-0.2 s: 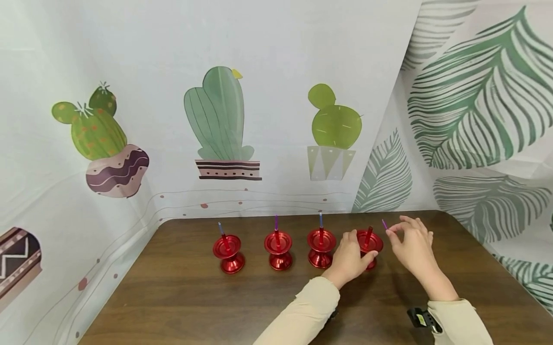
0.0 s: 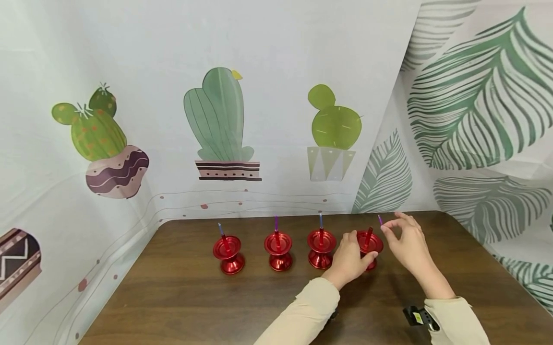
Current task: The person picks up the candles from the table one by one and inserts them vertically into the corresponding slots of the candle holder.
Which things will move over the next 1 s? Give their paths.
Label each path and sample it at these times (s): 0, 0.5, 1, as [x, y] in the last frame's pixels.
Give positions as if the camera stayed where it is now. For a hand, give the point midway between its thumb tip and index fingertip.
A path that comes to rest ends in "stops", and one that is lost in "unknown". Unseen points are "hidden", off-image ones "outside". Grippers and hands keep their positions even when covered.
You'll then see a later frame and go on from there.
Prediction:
thin purple candle: [383, 224] [374, 215] [371, 221]
right hand: [387, 230] [377, 216] [374, 223]

